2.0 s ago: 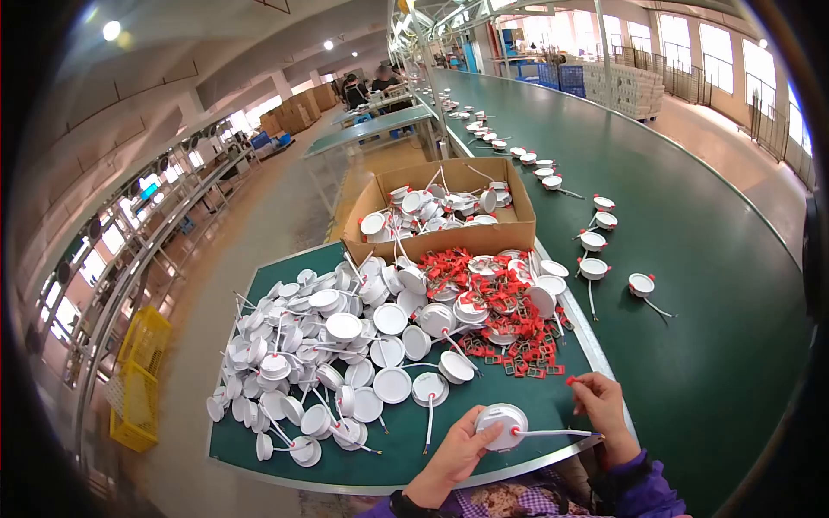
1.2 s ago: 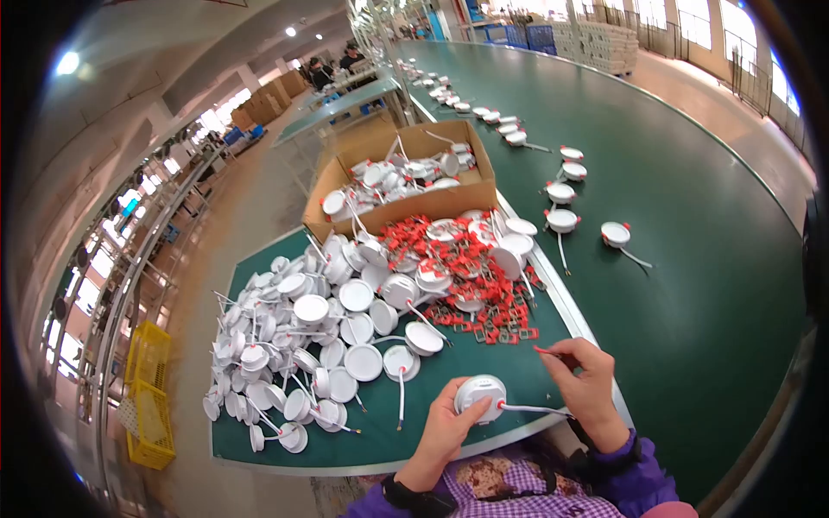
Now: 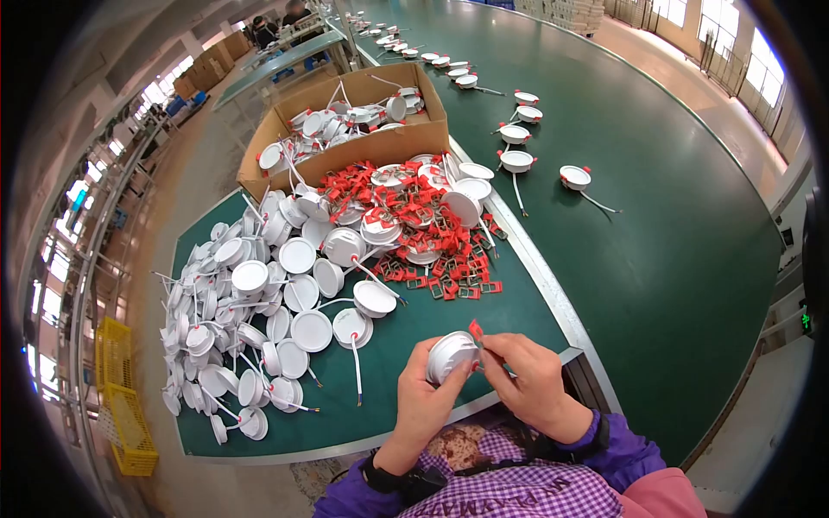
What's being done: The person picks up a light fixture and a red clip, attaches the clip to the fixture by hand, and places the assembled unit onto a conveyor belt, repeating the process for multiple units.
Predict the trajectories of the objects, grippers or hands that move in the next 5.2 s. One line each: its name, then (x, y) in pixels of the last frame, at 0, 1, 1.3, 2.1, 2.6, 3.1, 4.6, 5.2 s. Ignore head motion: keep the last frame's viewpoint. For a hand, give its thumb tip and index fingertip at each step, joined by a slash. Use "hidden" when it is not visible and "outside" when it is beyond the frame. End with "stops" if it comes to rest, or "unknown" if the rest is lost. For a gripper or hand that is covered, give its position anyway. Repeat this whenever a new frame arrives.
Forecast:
white round light fixture with cable: (452, 357) (458, 361) (451, 359) (471, 366) (576, 243) (574, 211) stops
white round light fixture with cable: (373, 298) (373, 298) (373, 298) (373, 298) (380, 298) (392, 298) (424, 358) (433, 369)
left hand: (470, 361)/(455, 341) (473, 366)/(463, 345) (468, 361)/(458, 341) (484, 373)/(479, 351) (375, 322)/(381, 285) (382, 318)/(387, 290) (430, 367)/(425, 348) (445, 371)/(429, 333)
right hand: (487, 354)/(488, 340) (493, 354)/(485, 338) (486, 360)/(479, 348) (492, 364)/(489, 332) (573, 249)/(578, 231) (467, 311)/(471, 307) (454, 350)/(454, 323) (460, 335)/(463, 323)

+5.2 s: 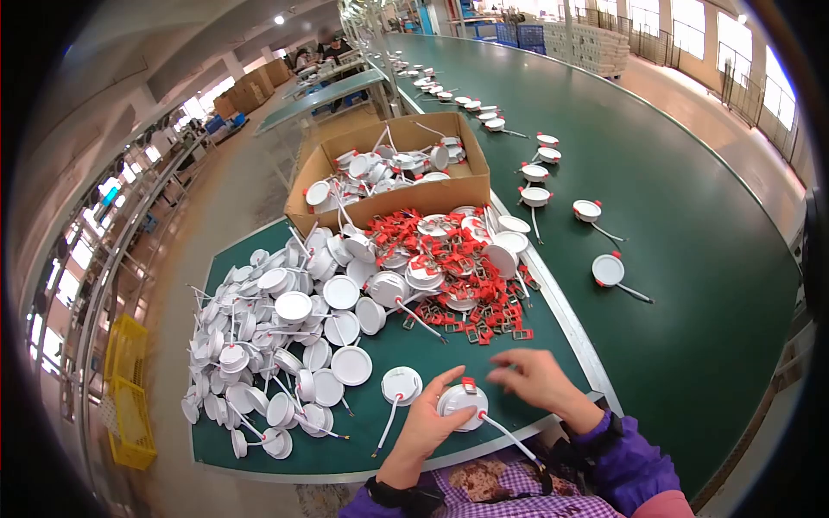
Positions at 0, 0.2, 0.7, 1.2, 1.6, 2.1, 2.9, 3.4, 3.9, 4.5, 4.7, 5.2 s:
white round light fixture with cable: (462, 407) (453, 409) (471, 399) (477, 406) stops
red spring clip: (469, 385) (443, 386) hidden hidden hidden hidden hidden hidden hidden hidden hidden hidden
red spring clip: (522, 334) (518, 335) (518, 339) (517, 342) (517, 345) (505, 356) stops
left hand: (477, 407)/(464, 373) (453, 400)/(441, 375) (453, 399)/(450, 383) (465, 411)/(468, 397) (469, 412)/(471, 401) (475, 413)/(479, 400) stops
right hand: (493, 376)/(495, 365) (516, 348)/(525, 340) (524, 364)/(523, 357) (524, 370)/(522, 363) (522, 369)/(520, 361) (518, 366)/(516, 359) stops

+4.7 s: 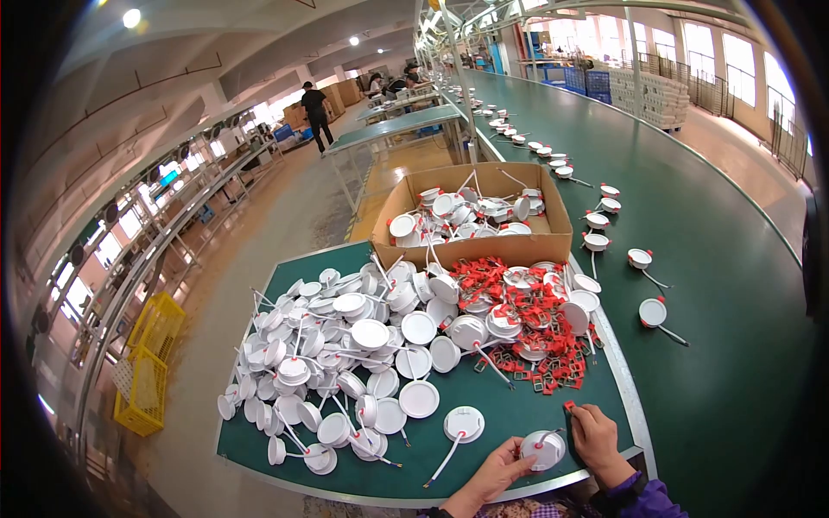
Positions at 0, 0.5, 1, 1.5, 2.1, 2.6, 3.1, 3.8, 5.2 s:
white round light fixture with cable: (541, 451) (537, 455) (537, 446) (552, 429) (551, 434) (555, 438) (585, 406) (637, 354) (637, 354)
white round light fixture with cable: (464, 425) (464, 425) (464, 425) (464, 425) (464, 425) (464, 425) (464, 425) (477, 436) (502, 447)
red spring clip: (570, 407) (569, 407) (572, 407) (555, 422) (544, 431) (548, 441) hidden hidden hidden
left hand: (533, 456)/(536, 445) (534, 457)/(536, 449) (524, 449)/(522, 436) (520, 446)/(510, 433) (527, 452)/(517, 433) (526, 463)/(519, 446) (521, 450)/(515, 420) (482, 449)/(469, 419) (508, 446)/(494, 437)
right hand: (575, 420)/(576, 411) (575, 420)/(576, 412) (578, 418)/(580, 411) (564, 436)/(565, 426) (548, 451)/(549, 440) (547, 455)/(552, 434) (604, 402)/(602, 393) (550, 384)/(551, 375) (529, 444)/(529, 435)

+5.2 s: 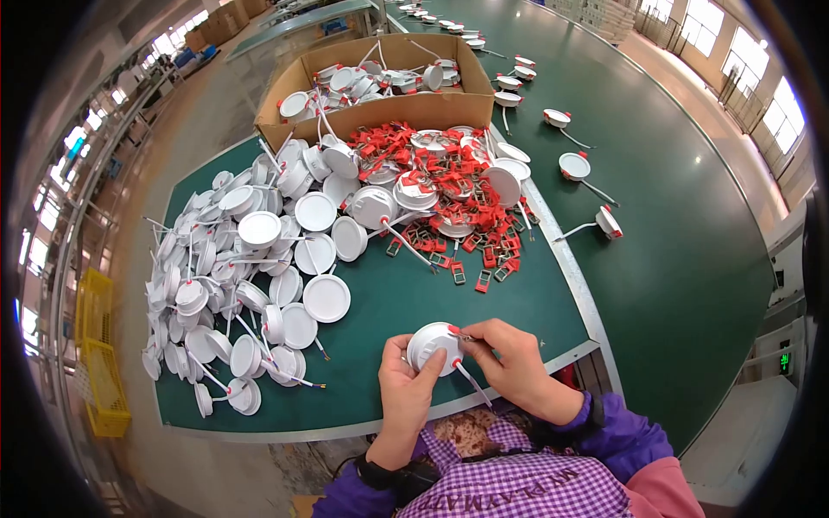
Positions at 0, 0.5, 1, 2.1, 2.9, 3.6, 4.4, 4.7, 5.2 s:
white round light fixture with cable: (434, 350) (444, 349) (452, 349) (410, 339) (424, 344) (468, 349) (609, 226) stops
white round light fixture with cable: (326, 298) (326, 298) (326, 298) (326, 298) (326, 298) (326, 298) (340, 299) (364, 338) (432, 348)
red spring clip: (456, 332) (466, 331) (475, 327) hidden hidden hidden hidden hidden hidden
red spring clip: (483, 280) (483, 280) (483, 280) (476, 289) (446, 325) (494, 331) hidden hidden hidden
left hand: (441, 349)/(422, 337) (457, 353)/(441, 335) (462, 355)/(448, 334) (402, 355)/(395, 336) (440, 356)/(426, 339) (475, 371)/(468, 347) (357, 314)/(339, 274) (346, 345)/(341, 300) (443, 355)/(432, 332)
right hand: (467, 344)/(464, 331) (476, 350)/(477, 340) (477, 345)/(486, 320) (487, 303)/(487, 291) (458, 351)/(456, 338) (498, 356)/(493, 318) (528, 285)/(533, 273) (505, 296)/(505, 289) (528, 286)/(521, 279)

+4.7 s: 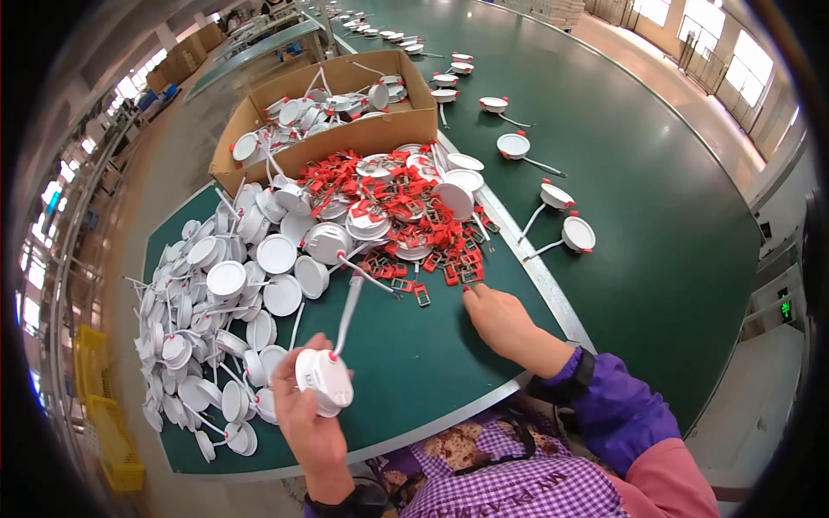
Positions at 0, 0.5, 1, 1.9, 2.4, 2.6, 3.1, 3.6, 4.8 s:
white round light fixture with cable: (324, 381) (398, 378) (418, 381) (430, 379) (433, 382) (435, 385) (409, 402) (355, 386) (386, 384)
red spring clip: (468, 289) (473, 298) (439, 359) (446, 357) (449, 359) (450, 363) (419, 380) hidden hidden
red spring clip: (421, 294) (421, 294) (421, 294) (421, 294) (421, 294) (421, 294) (421, 294) hidden (410, 355)
left hand: (307, 390)/(299, 346) (410, 384)/(398, 361) (433, 387)/(425, 364) (445, 383)/(433, 367) (450, 387)/(441, 369) (451, 392)/(441, 374) (426, 402)/(411, 371) (353, 398)/(346, 375) (409, 388)/(395, 374)
right hand: (470, 313)/(469, 306) (482, 308)/(476, 301) (453, 356)/(450, 356) (465, 380)/(454, 367) (464, 381)/(457, 369) (463, 377)/(457, 353) (432, 385)/(422, 362) (442, 316)/(437, 309) (427, 371)/(422, 361)

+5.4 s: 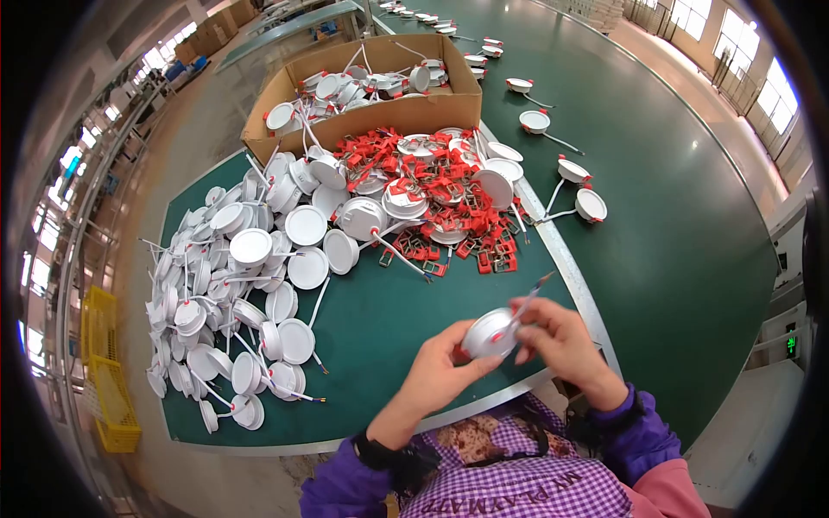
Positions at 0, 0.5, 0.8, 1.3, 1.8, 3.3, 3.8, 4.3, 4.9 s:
white round light fixture with cable: (491, 334) (591, 246) stops
white round light fixture with cable: (363, 218) (376, 241) (379, 281) (387, 321) (415, 333) (435, 361) (396, 370) (408, 362) (427, 360)
white round light fixture with cable: (339, 250) (353, 302) (364, 335) (348, 335) stops
red spring clip: hidden hidden hidden hidden (469, 307) (461, 341) hidden hidden hidden
red spring clip: hidden hidden hidden hidden hidden hidden (452, 269) (466, 288) (440, 339)
left hand: (496, 361)/(490, 329) (372, 255)/(361, 228) (384, 295)/(372, 280) (382, 330)/(378, 313) (395, 342)/(402, 321) (442, 373)/(430, 352) (408, 384)/(385, 356) (420, 378)/(406, 351) (439, 372)/(426, 347)
right hand: (521, 331)/(513, 304) (623, 251)/(628, 236) (504, 281)/(500, 267) (485, 276)/(488, 259) (477, 306)/(484, 302) (460, 355)/(464, 332) (472, 282)/(466, 272) (478, 292)/(480, 287) (463, 364)/(455, 351)

